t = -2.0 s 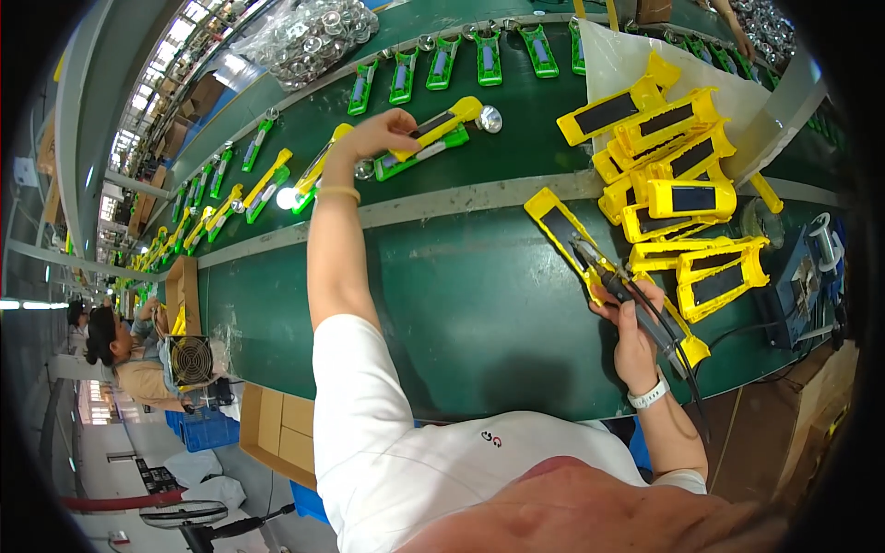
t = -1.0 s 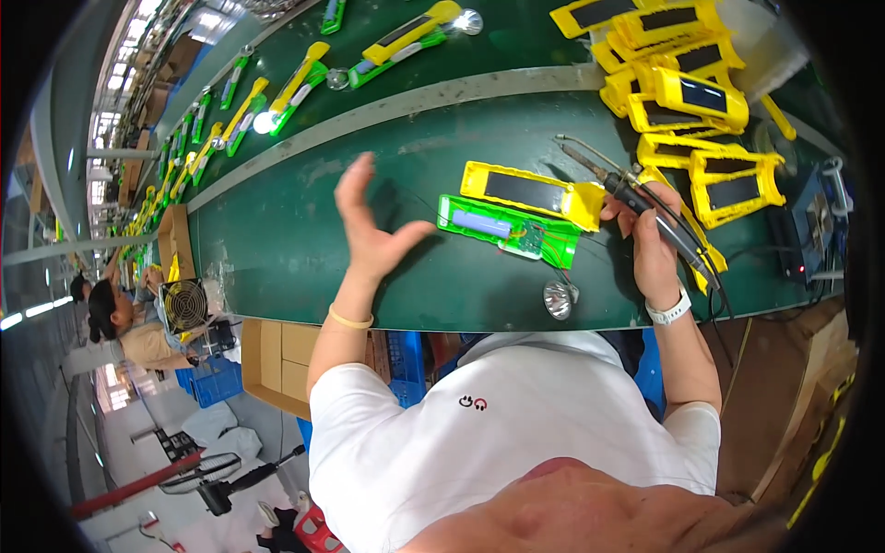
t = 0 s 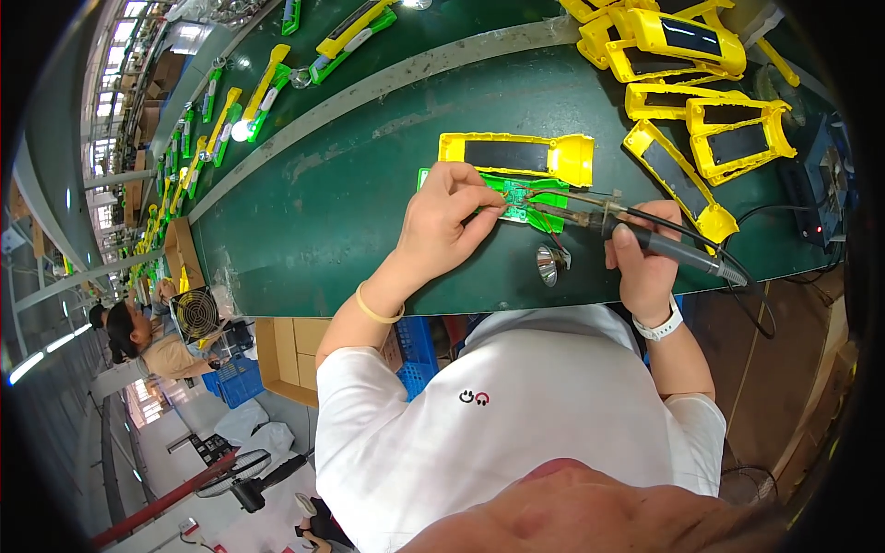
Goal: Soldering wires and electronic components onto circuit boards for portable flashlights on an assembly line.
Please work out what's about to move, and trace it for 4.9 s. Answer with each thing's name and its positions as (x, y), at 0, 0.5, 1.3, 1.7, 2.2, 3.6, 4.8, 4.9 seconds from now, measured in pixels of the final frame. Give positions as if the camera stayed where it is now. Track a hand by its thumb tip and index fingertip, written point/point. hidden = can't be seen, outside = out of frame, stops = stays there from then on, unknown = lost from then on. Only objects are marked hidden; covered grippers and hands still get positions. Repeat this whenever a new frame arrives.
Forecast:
soldering iron: (647, 239) (640, 238) (649, 234) (644, 236) (644, 234) (696, 189) (667, 154) (673, 152)
yellow flashlight shell with solar panel: (514, 156) (514, 156) (514, 156) (514, 156) (514, 156) (537, 154) stops
green flashlight body with circuit board: (498, 198) (504, 196) (506, 193) (507, 192) (509, 191) (522, 200) stops
left hand: (494, 212)/(494, 203) (491, 209)/(488, 200) (496, 211)/(490, 195) (500, 213)/(507, 203) (498, 215)/(508, 203) (547, 171)/(548, 162) stops
right hand: (615, 230)/(634, 216) (595, 231)/(617, 218) (626, 225)/(639, 213) (617, 228)/(634, 216) (617, 226)/(632, 216) (682, 178)/(691, 170) (638, 140)/(650, 125) (646, 145)/(660, 129)

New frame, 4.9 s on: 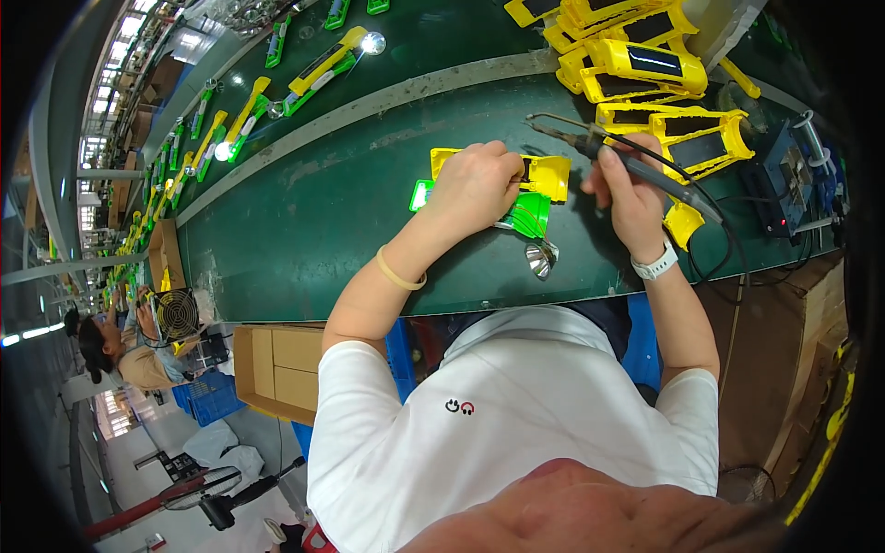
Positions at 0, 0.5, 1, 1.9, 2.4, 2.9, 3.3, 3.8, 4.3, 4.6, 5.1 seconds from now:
soldering iron: (629, 163) (638, 167) (572, 166) (601, 181) (701, 267) (655, 229) (652, 220) (645, 228) (642, 210) (673, 227) (638, 262)
yellow flashlight shell with solar panel: (505, 169) (499, 166) (486, 161) (496, 166) (499, 169) (488, 202) (399, 21) (387, 36) stops
green flashlight body with circuit board: (498, 212) (498, 212) (498, 212) (498, 212) (498, 212) (477, 233) (400, 35) (393, 50) stops
yellow flashlight shell with solar panel: (675, 207) (675, 207) (675, 207) (675, 207) (635, 188) (557, 162) (568, 154) (562, 173) (545, 193) stops
green flashlight body with circuit board: hidden hidden hidden hidden hidden (351, 5) (351, 5) outside (513, 219) (508, 225) (519, 223)
left hand: (511, 182)/(512, 176) (474, 198)/(468, 185) (448, 168)/(448, 164) (450, 171)/(451, 166) (453, 163)/(449, 156) (444, 237)/(452, 203) (412, 48)/(391, 32) (357, 8)/(338, 7) (466, 237)/(451, 222) (453, 230)/(432, 190) (518, 241)/(520, 234)
right hand: (603, 158)/(617, 144) (624, 162)/(636, 151) (532, 166)/(549, 155) (578, 180)/(590, 165) (702, 273)/(703, 245) (653, 224)/(651, 202) (651, 222)/(651, 199) (642, 233)/(645, 212) (650, 212)/(639, 190) (685, 231)/(673, 208) (625, 254)/(641, 244)

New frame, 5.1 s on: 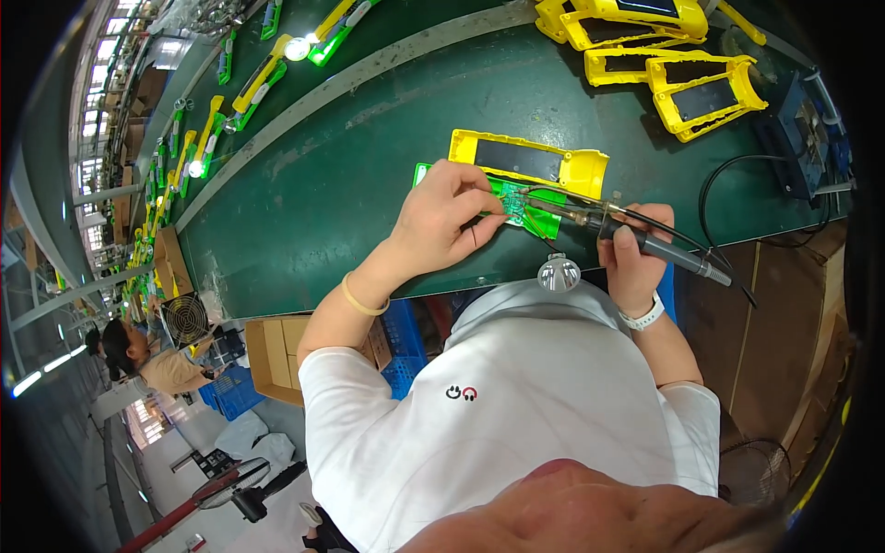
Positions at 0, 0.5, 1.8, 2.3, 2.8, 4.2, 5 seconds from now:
soldering iron: (636, 239) (639, 247) (648, 239) (648, 240) (650, 240) (674, 161) (685, 198)
yellow flashlight shell with solar panel: (527, 163) (527, 163) (527, 163) (527, 163) (527, 163) (546, 153) (552, 162)
green flashlight body with circuit board: (498, 199) (502, 198) (507, 194) (508, 192) (510, 190) (529, 192) (529, 192)
left hand: (496, 221)/(495, 214) (490, 210)/(499, 202) (497, 216)/(505, 200) (500, 213)/(514, 202) (495, 216)/(519, 200) (560, 174)/(563, 168) (559, 174)/(566, 166)
right hand: (621, 231)/(640, 217) (611, 236)/(634, 225) (632, 235)/(646, 218) (624, 234)/(641, 221) (617, 232)/(636, 219) (662, 154)/(668, 138) (657, 194)/(670, 185)

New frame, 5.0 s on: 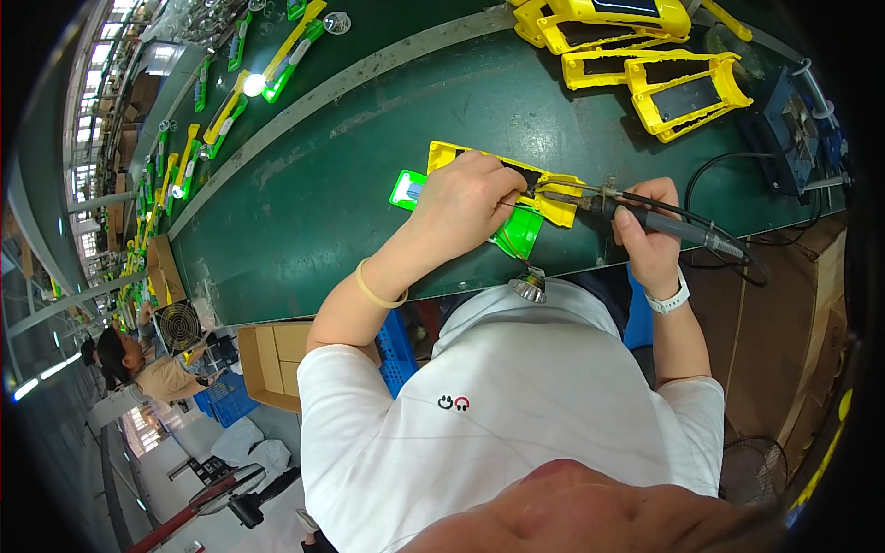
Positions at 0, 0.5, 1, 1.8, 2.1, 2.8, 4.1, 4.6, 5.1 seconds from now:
soldering iron: (647, 217) (665, 217) (639, 178) (591, 180) (579, 184) (576, 183) (597, 175) (580, 179) (659, 184)
yellow flashlight shell with solar panel: (514, 180) (516, 176) (520, 173) (488, 168) (485, 166) (490, 165) (501, 163) (493, 167) (507, 172)
left hand: (511, 198)/(517, 190) (514, 195)/(520, 187) (520, 193)/(524, 183) (446, 164)/(452, 155) (449, 173)/(456, 166) (454, 168)/(460, 163) unknown
right hand: (616, 214)/(631, 203) (648, 205)/(658, 196) (623, 169)/(631, 153) (558, 177)/(577, 161) (544, 182)/(565, 167) (539, 180)/(558, 168) (559, 174)/(575, 161) (542, 178)/(560, 165) (665, 172)/(667, 161)

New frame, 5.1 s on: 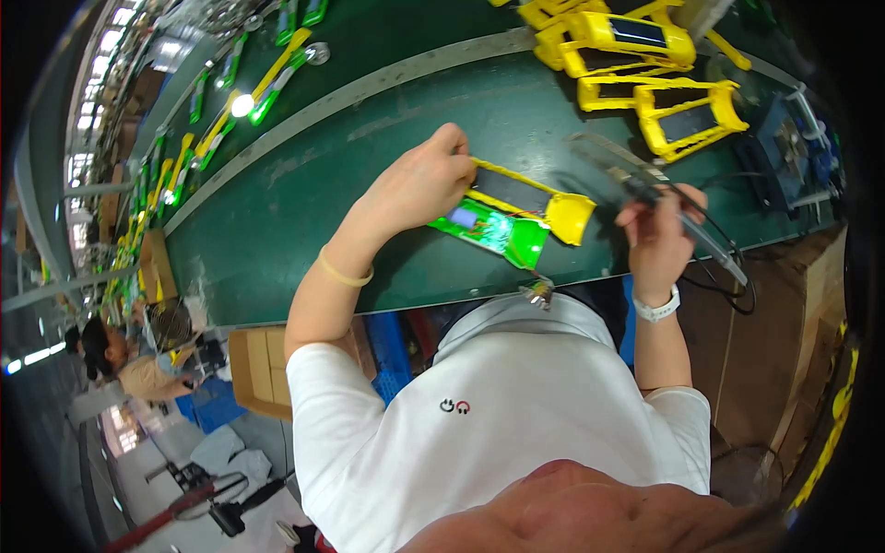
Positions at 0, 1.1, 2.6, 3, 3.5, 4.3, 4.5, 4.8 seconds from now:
soldering iron: (664, 210) (706, 145) (597, 149) (620, 152) (647, 168) (641, 236) (618, 229) (612, 235)
yellow flashlight shell with solar panel: (520, 195) (508, 201) (321, 29) stops
yellow flashlight shell with solar panel: (690, 122) (580, 155) (473, 155) stops
green flashlight body with circuit board: hidden hidden outside (464, 147) (486, 135) (470, 209) stops
left hand: (460, 185)/(465, 182) (468, 175)/(474, 159) (341, 13)/outside (419, 166)/(437, 127) (438, 144)/(457, 106) (452, 232)/(462, 209) (464, 230)/(468, 219) (465, 223)/(470, 213)
right hand: (669, 199)/(671, 189) (730, 169)/(711, 129) (583, 153)/(591, 134) (621, 144)/(613, 121) (657, 172)/(652, 139) (637, 234)/(641, 210) (597, 216)/(609, 205) (584, 227)/(605, 218)

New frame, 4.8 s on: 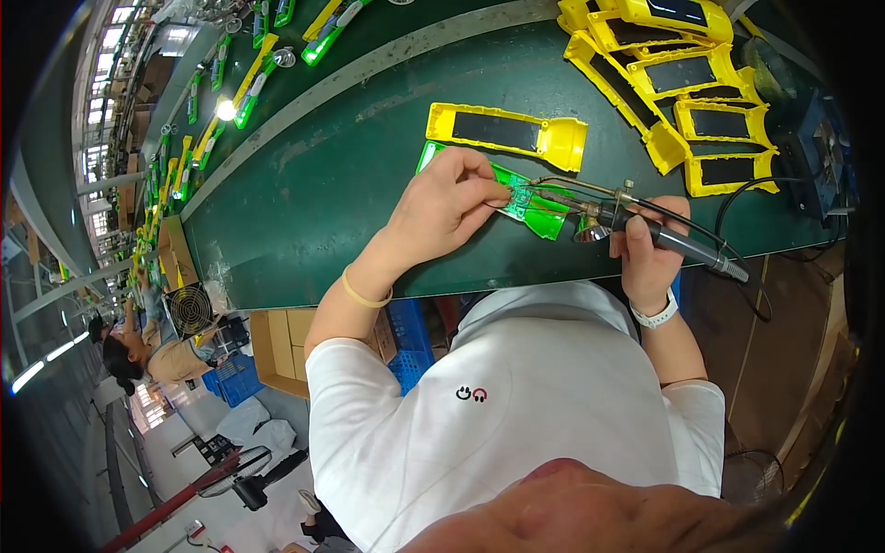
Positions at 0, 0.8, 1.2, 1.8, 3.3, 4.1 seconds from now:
soldering iron: (654, 232) (652, 235) (655, 250) (652, 246) (661, 256) (660, 145)
left hand: (496, 207)/(502, 198) (497, 201)/(499, 193) (493, 203)/(500, 179) (491, 206)/(484, 187) (496, 208)/(504, 200) (521, 149)/(521, 144)
right hand: (625, 221)/(647, 212) (618, 224)/(640, 211) (629, 239)/(651, 225) (627, 234)/(648, 223) (644, 248)/(660, 230) (628, 132)/(643, 112)

